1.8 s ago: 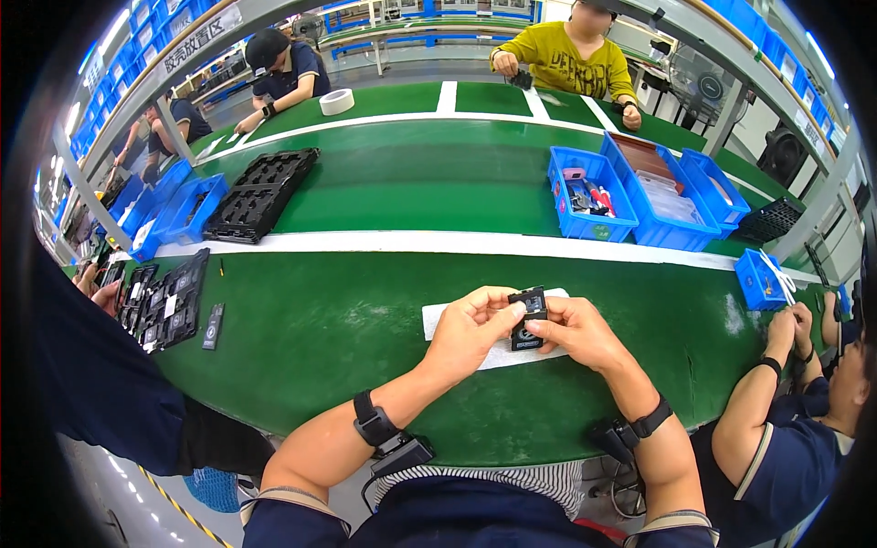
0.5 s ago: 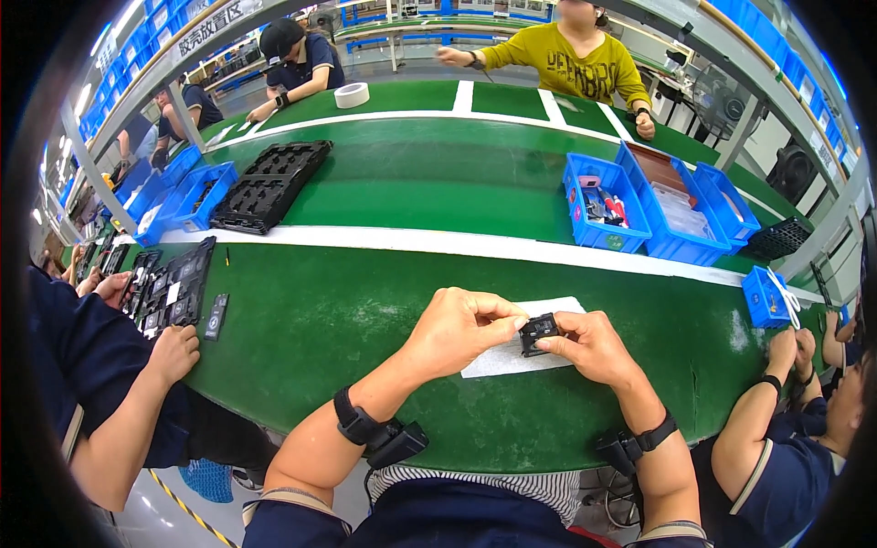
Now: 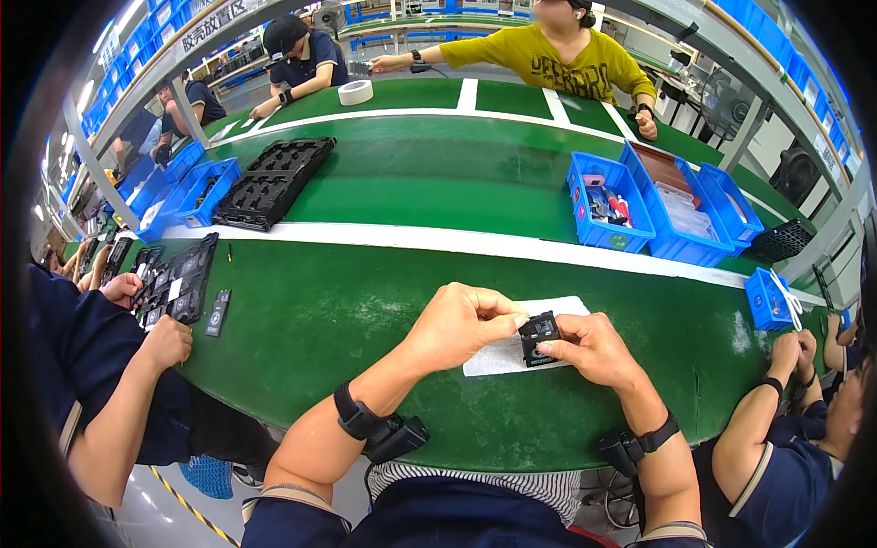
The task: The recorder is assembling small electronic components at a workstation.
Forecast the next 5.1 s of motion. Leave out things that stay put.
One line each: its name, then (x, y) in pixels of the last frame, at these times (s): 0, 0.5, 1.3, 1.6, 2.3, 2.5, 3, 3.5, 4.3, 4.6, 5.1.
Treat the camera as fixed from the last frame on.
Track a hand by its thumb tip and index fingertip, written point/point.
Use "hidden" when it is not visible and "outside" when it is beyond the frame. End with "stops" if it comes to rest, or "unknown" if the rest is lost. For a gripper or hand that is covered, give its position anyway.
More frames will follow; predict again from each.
black phone battery: (539, 340) (538, 343) (536, 354) (534, 353) (524, 361) (522, 359) (528, 325) (383, 273) (359, 293) stops
left hand: (516, 322)/(520, 318) (521, 317)/(518, 315) (513, 326)/(511, 327) (507, 324)/(506, 324) (494, 325)/(489, 329) (486, 324)/(483, 330) (510, 328)/(507, 296) (368, 272)/(370, 231) (488, 289)/(486, 285) (538, 350)/(518, 358) (531, 348)/(527, 347)
right hand: (541, 347)/(549, 347) (537, 348)/(543, 354) (534, 359)/(538, 365) (532, 356)/(539, 365) (516, 364)/(523, 367) (516, 364)/(522, 367) (522, 320)/(517, 335) (519, 328)/(509, 332) (703, 259)/(683, 293) (631, 264)/(624, 302) (633, 261)/(617, 288)

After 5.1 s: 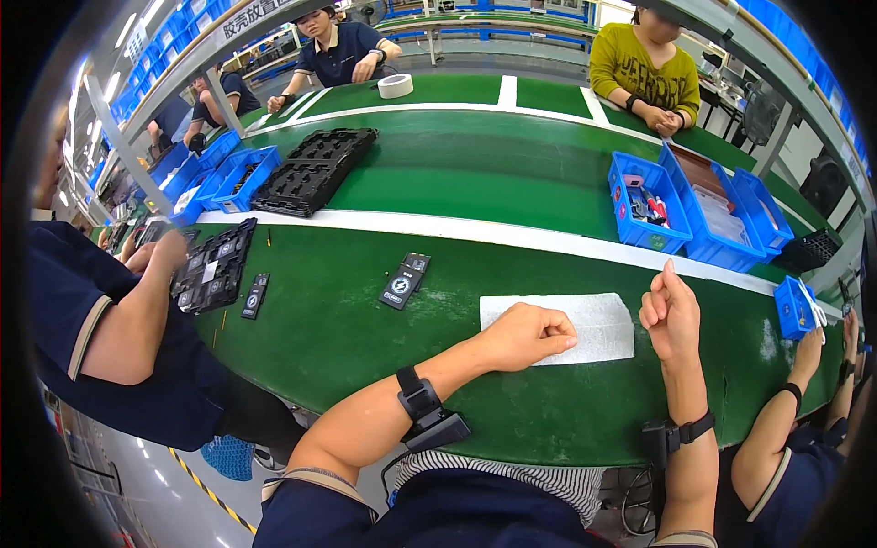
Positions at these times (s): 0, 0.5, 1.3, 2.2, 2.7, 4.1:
black phone battery: hidden hidden hidden (860, 332) (860, 332) (827, 302)
left hand: (574, 342)/(569, 342) (551, 345)/(550, 340) (555, 344)/(552, 341) (554, 334)/(552, 333) (550, 337)/(547, 333) (559, 308)/(556, 310)
right hand: (674, 262)/(658, 288) (643, 259)/(625, 280) (650, 260)/(631, 282) (759, 246)/(746, 264) (765, 300)/(772, 305) (801, 307)/(795, 302)

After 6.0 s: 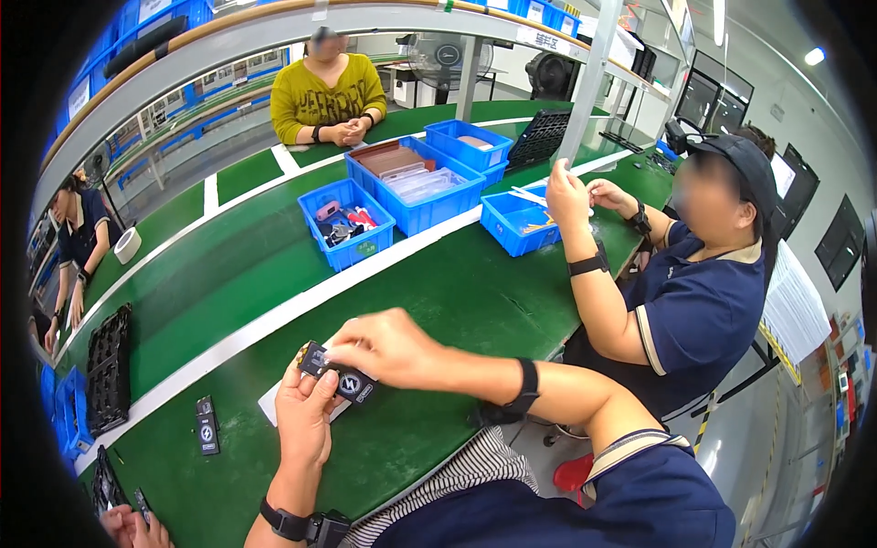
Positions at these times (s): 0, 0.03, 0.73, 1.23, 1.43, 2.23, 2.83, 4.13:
black phone battery: (336, 374) (335, 374) (313, 378) (286, 374) (279, 378) (287, 403) (338, 383) (329, 384)
small blue bin with yellow scraps: (521, 221) (521, 221) (504, 234) (392, 310) (364, 323) stops
white scissors: (537, 200) (537, 200) (537, 200) (537, 200) (537, 200) (428, 266) (441, 363) (446, 361)
left hand: (330, 371)/(315, 344) (330, 371)/(315, 344) (320, 364)/(310, 340) (284, 357)/(285, 335) (283, 358)/(283, 334) (322, 353)/(331, 346) (379, 329)/(379, 333) (406, 326)/(398, 326)
right hand: (337, 351)/(346, 338) (344, 344)/(355, 329) (497, 259)/(507, 250) (366, 365)/(377, 352) (349, 364)/(354, 334) (464, 292)/(459, 262) (461, 392)/(438, 370) (455, 405)/(442, 360)

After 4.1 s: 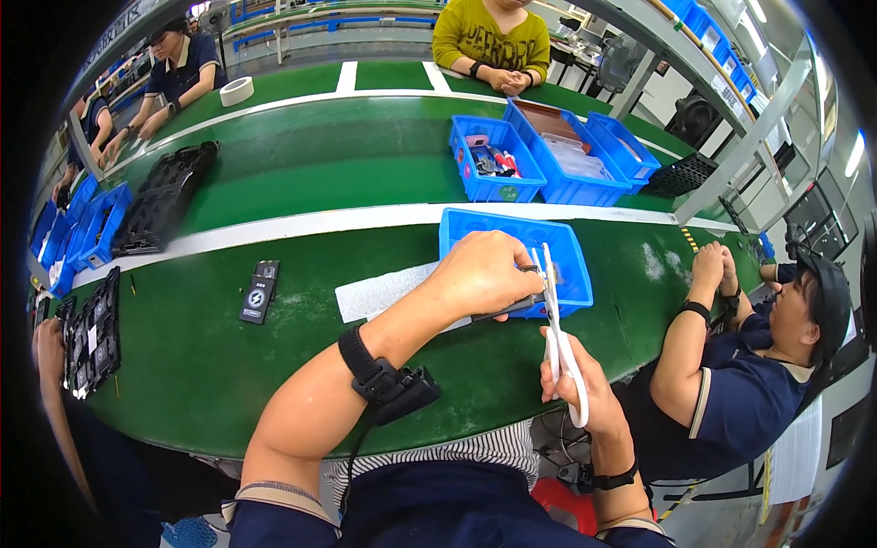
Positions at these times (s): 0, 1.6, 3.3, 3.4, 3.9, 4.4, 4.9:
right hand: (549, 378)/(544, 330) (551, 373)/(544, 329) (549, 358)/(539, 333) stops

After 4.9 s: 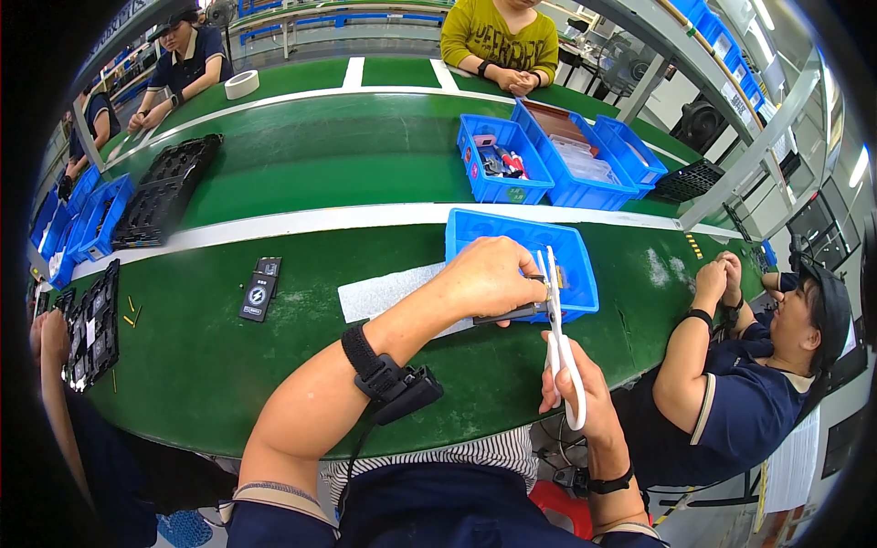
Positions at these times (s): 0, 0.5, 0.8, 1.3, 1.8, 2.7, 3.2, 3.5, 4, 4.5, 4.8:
black phone battery: (510, 312) (509, 312) (509, 313) (508, 313) (508, 307) (423, 282) (418, 293) (421, 278) (410, 268) stops
white scissors: (558, 336) (556, 335) (556, 336) (554, 337) (568, 332) (551, 262) stops
left hand: (545, 295)/(530, 290) (545, 294)/(531, 291) (543, 295)/(528, 291) (544, 297)/(528, 293) (544, 292)/(528, 287) (432, 264)/(431, 250) (422, 278)/(417, 256) (413, 286)/(418, 270) (400, 283)/(410, 282) unknown
right hand: (554, 367)/(547, 336) (557, 367)/(543, 338) (555, 367)/(544, 341) (552, 368)/(543, 343) (564, 359)/(553, 339) (469, 256)/(472, 242) (436, 262)/(436, 252) (437, 284)/(438, 265) (428, 301)/(437, 287) stops

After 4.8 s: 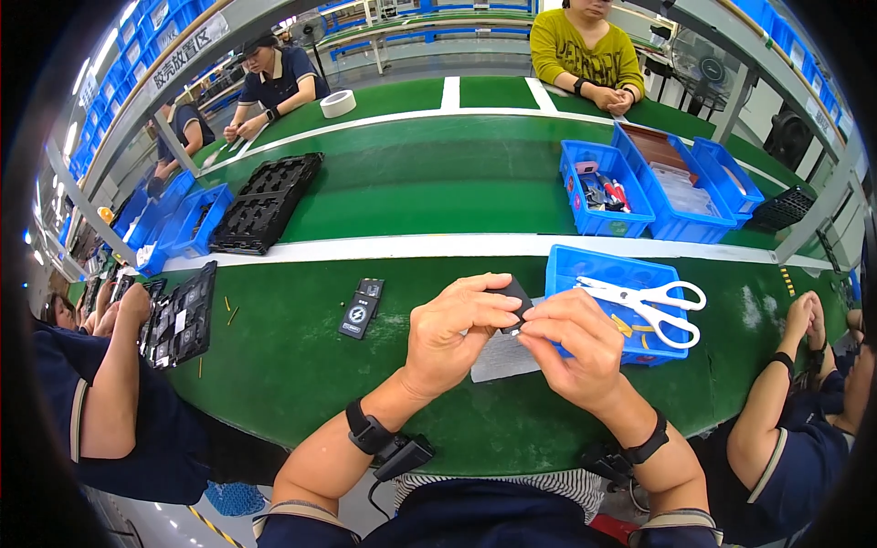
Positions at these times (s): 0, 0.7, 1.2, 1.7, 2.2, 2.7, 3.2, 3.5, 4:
black phone battery: (511, 304) (569, 334) (588, 331) (589, 332) (596, 346) (597, 355) stops
white scissors: (641, 301) (635, 301) (638, 308) (670, 355) (648, 367) stops
left hand: (499, 319)/(512, 316) (589, 325)/(594, 300) (607, 325)/(619, 303) (606, 327)/(614, 303) (614, 340)/(621, 319) (619, 346)/(622, 328) stops
right hand: (526, 333)/(535, 327) (654, 338)/(649, 314) (655, 315)/(652, 296) (661, 405)/(691, 358) (640, 419)/(639, 377) (638, 424)/(641, 377) (636, 419)/(644, 378) stops

